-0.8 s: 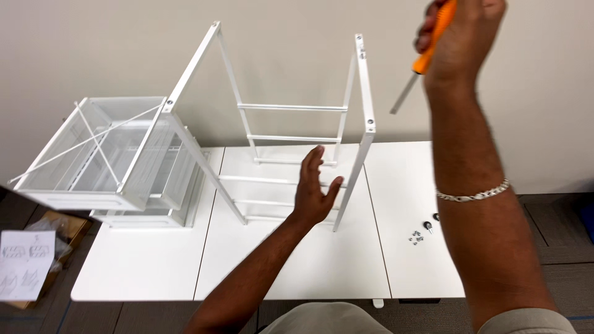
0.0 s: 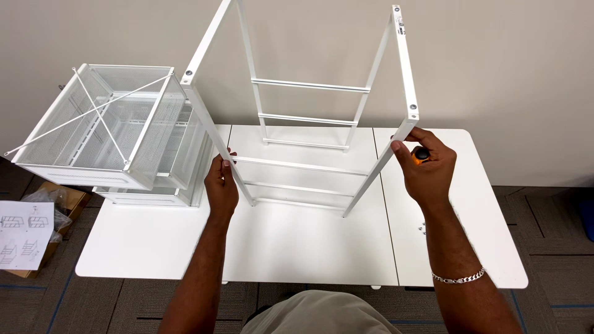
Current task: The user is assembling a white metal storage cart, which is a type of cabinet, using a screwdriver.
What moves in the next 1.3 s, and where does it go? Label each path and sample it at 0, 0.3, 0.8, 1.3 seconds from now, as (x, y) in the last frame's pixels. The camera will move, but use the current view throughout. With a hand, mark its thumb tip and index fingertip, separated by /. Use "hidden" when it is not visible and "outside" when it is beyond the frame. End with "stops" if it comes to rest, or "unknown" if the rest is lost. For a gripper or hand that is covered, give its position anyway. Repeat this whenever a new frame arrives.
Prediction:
white metal cart frame: (304, 137) (299, 136) (285, 134) (287, 135)
orange-handled screwdriver: (420, 156) (420, 152) (415, 153) (406, 163)
left hand: (225, 161)/(227, 149) (227, 163)/(227, 152) (216, 146)/(200, 124) (223, 148)/(210, 130)
right hand: (399, 141)/(404, 129) (396, 136)/(404, 129) (395, 127)/(411, 125) (395, 137)/(398, 130)

